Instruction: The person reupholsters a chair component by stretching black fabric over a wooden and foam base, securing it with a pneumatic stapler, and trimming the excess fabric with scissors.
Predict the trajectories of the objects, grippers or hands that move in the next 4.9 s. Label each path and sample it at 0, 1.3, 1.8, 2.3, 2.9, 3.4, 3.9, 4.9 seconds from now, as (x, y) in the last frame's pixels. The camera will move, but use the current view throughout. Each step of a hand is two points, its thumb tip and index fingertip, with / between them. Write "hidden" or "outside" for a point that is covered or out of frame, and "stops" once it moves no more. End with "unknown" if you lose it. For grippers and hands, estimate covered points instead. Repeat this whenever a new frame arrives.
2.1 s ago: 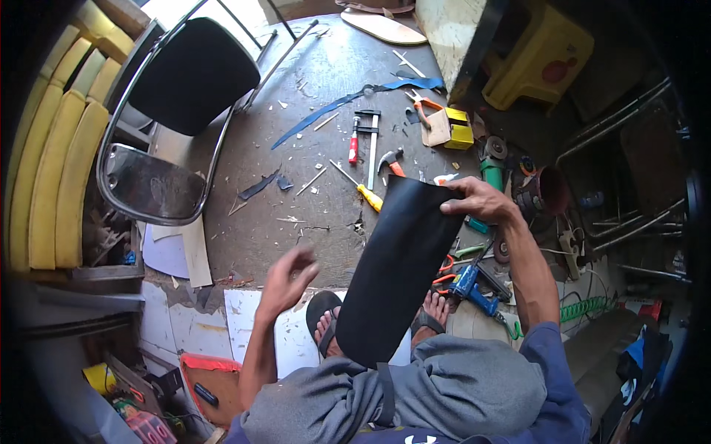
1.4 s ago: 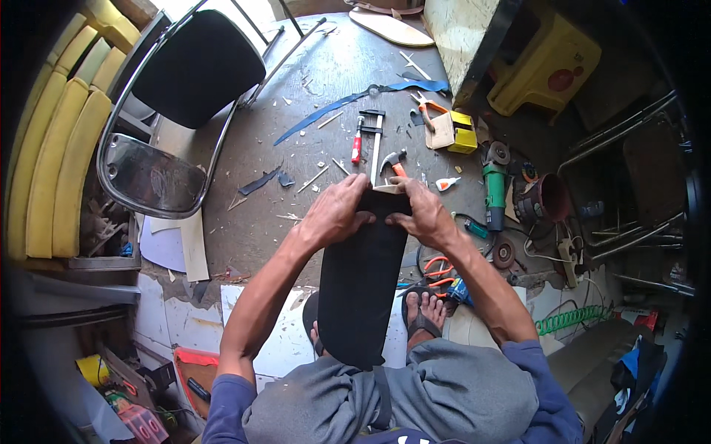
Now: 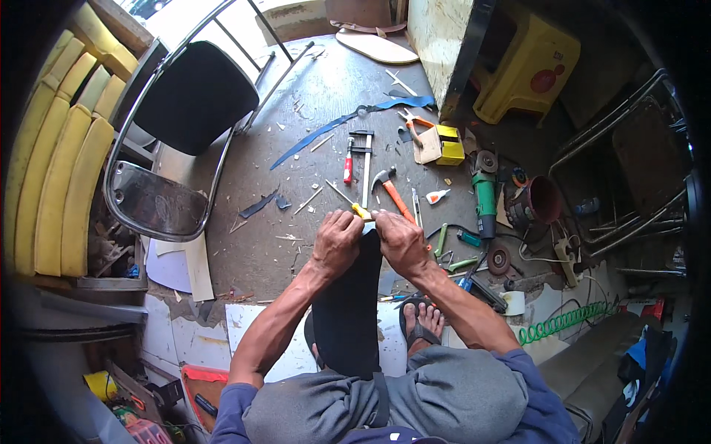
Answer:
wooden chair panel covered in black fabric: (348, 300) (341, 297) (340, 302) (324, 286) (284, 237) (287, 232) (301, 255) (310, 253)
blue pneumatic stapler: (472, 290) (472, 290) (472, 290) (472, 290) (465, 297) (445, 300) stops
left hand: (354, 232)/(357, 228) (350, 220)/(350, 210) (360, 249)/(356, 230) (315, 221)/(311, 209) (263, 178)/(258, 166) (263, 162)/(260, 153) (277, 184)/(275, 178) (298, 193)/(293, 182)
right hand: (382, 225)/(379, 219) (361, 216)/(367, 208) (363, 228)/(364, 224) (431, 249)/(434, 251) (469, 314)/(478, 292) (428, 288)/(431, 271) (295, 190)/(302, 171) (331, 171)/(321, 162)

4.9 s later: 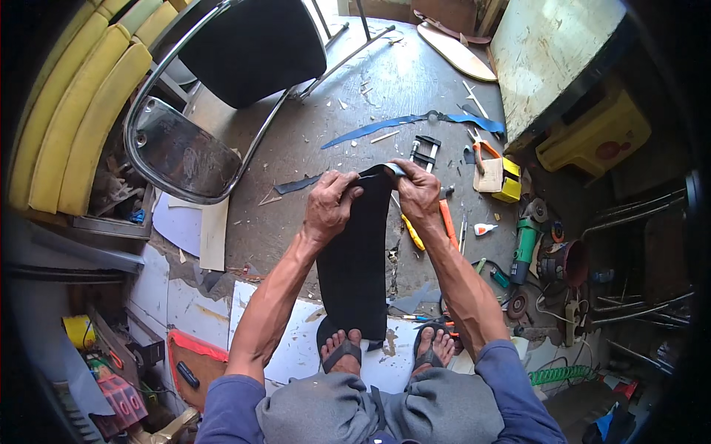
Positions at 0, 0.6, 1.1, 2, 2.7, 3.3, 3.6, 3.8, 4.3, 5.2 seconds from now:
left hand: (359, 189)/(356, 176) (354, 186)/(347, 160) (358, 199)/(355, 182) (353, 199)/(359, 190) (347, 190)/(352, 184) (355, 189)/(355, 184) (351, 183)/(348, 180) (350, 178)/(345, 175) (354, 168)/(344, 178) (358, 171)/(349, 176)
right hand: (398, 175)/(390, 162) (389, 183)/(378, 169) (388, 190)/(387, 176) (395, 202)/(389, 182) (386, 190)/(383, 180) (388, 190)/(390, 186) (382, 182)/(388, 180) (378, 179)/(387, 176) (373, 172)/(384, 172) (369, 183)/(374, 175)

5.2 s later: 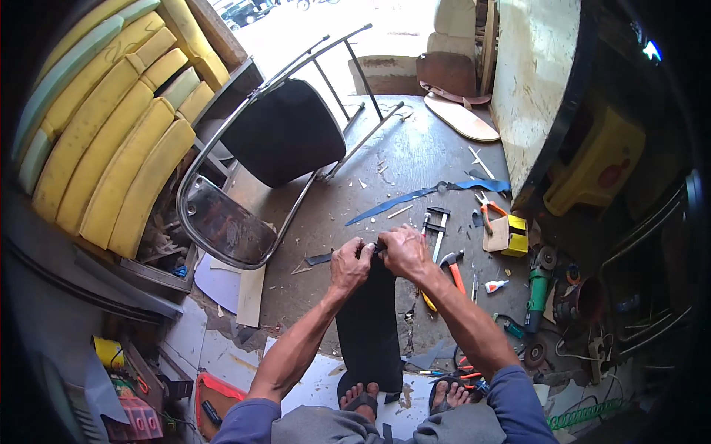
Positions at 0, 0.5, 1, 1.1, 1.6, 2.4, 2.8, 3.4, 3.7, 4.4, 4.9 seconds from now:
wooden chair panel covered in black fabric: (368, 322) (371, 320) (371, 324) (372, 324) (373, 321) (371, 329) (372, 331) (368, 330) (362, 336) (344, 279) (344, 289)
blue pneumatic stapler: (480, 387) (480, 387) (480, 387) (480, 387) (480, 387) (480, 387) (480, 387) (494, 382) (496, 380) (470, 335) (432, 340)
left hand: (371, 245)/(364, 250) (374, 265)/(371, 252) (371, 264)/(375, 258) (372, 264)/(374, 258) (373, 253)/(370, 246) (390, 279)/(389, 265) (392, 272)/(388, 261) (371, 282)/(368, 276) (356, 285)/(352, 284) (383, 303)/(382, 300) (387, 323)/(386, 320)
right hand: (381, 254)/(385, 247) (392, 250)/(394, 244) (397, 254)/(398, 252) (401, 253)/(400, 250) (403, 245)/(403, 244) (401, 260)/(399, 264) (452, 290)/(456, 297) (492, 392)/(506, 367) (489, 396)/(508, 370) (470, 355)/(479, 346) (438, 353)/(444, 366)

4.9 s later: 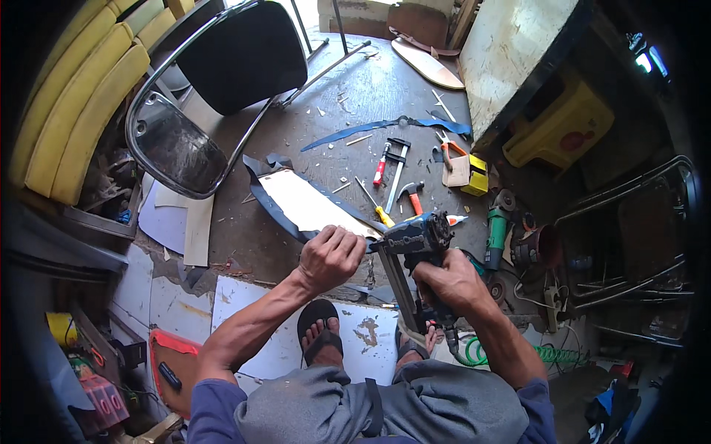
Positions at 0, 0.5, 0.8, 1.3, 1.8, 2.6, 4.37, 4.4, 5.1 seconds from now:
wooden chair panel covered in black fabric: (308, 206) (312, 183) (314, 204) (386, 225) (378, 243) (334, 210) (346, 336) (345, 334) (366, 329)
blue pneumatic stapler: (416, 253) (458, 291) (464, 316) (491, 324) stops
left hand: (356, 244)/(355, 241) (304, 188)/(299, 187) (210, 164)/(217, 157) (276, 236)/(294, 229) (322, 185)/(338, 190) (472, 100)/(439, 90) (368, 212)/(375, 222) (366, 212)/(375, 222) (414, 250)/(398, 223)
right hand: (418, 272)/(424, 287) (459, 306)/(459, 288) (459, 333)/(472, 313) (455, 227)/(451, 213) (446, 220)/(438, 196) (507, 199)/(452, 123) (402, 214)/(395, 196) (403, 210)/(395, 193) (419, 194)/(402, 190)

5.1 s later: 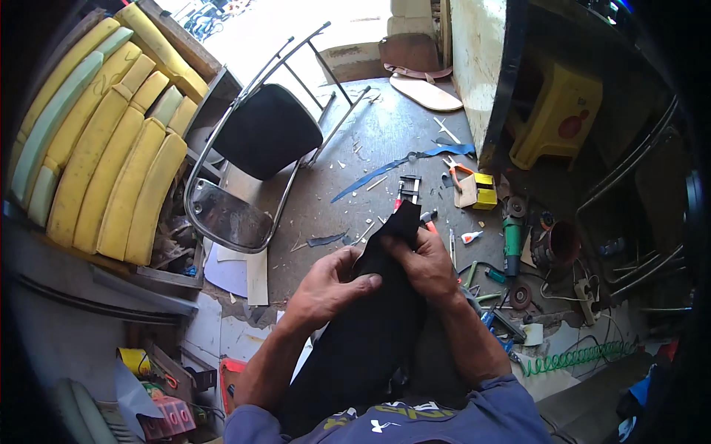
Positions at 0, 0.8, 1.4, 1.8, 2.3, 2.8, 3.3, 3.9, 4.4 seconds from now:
wooden chair panel covered in black fabric: (358, 331) (350, 363) (355, 367) (356, 365) (359, 366) (353, 348) (351, 344) (390, 346) (371, 343)
left hand: (379, 277)/(376, 260) (377, 304)/(377, 289) (382, 310)/(378, 304) (359, 291)/(352, 284) (363, 280)/(358, 272) (363, 267)/(359, 259) (348, 247)/(360, 263) (422, 252)/(434, 261) (460, 259)/(442, 262)
right hand: (384, 239)/(376, 236) (398, 265)/(397, 262) (379, 287)/(374, 274) (379, 291)/(387, 283) (382, 288)/(382, 276) (377, 263)/(377, 244) (373, 261)/(376, 261) (450, 211)/(429, 234) (483, 341)/(493, 324)

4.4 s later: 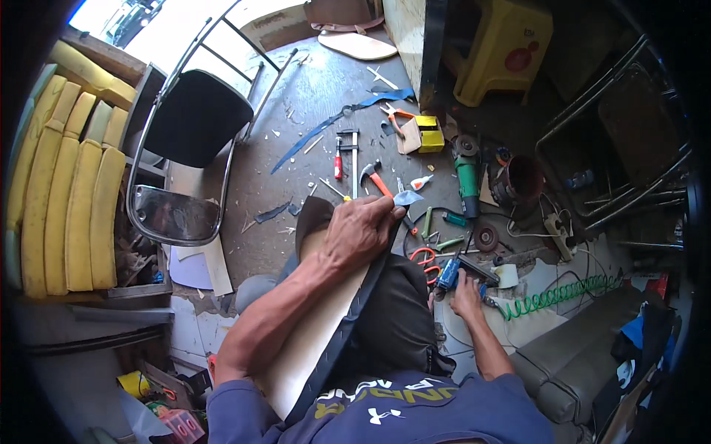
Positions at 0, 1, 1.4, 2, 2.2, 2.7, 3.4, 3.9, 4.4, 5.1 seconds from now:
wooden chair panel covered in black fabric: (320, 316) (329, 317) (331, 314) (335, 314) (335, 315) (327, 312) (305, 309) (289, 311) (308, 319) (316, 333)
blue pneumatic stapler: (458, 275) (423, 259) (409, 256) (392, 279) (380, 280) (466, 260) (431, 342) stops
left hand: (400, 210)/(382, 216) (415, 220)/(396, 218) (412, 220)/(395, 212) (410, 218)/(396, 209) (410, 216)/(396, 208) (411, 206)/(391, 207) (267, 203)/(298, 198) (273, 253)/(249, 228) (271, 258)/(259, 232) (296, 277)/(283, 241)
right hand: (455, 289)/(462, 270) (437, 275)/(445, 253) (435, 269)/(442, 246) (436, 291)/(443, 269) (432, 291)/(442, 268) (477, 272)/(485, 257) (404, 198)/(400, 184) (262, 171)/(264, 183) (248, 186)/(256, 203) (270, 270)/(265, 257)

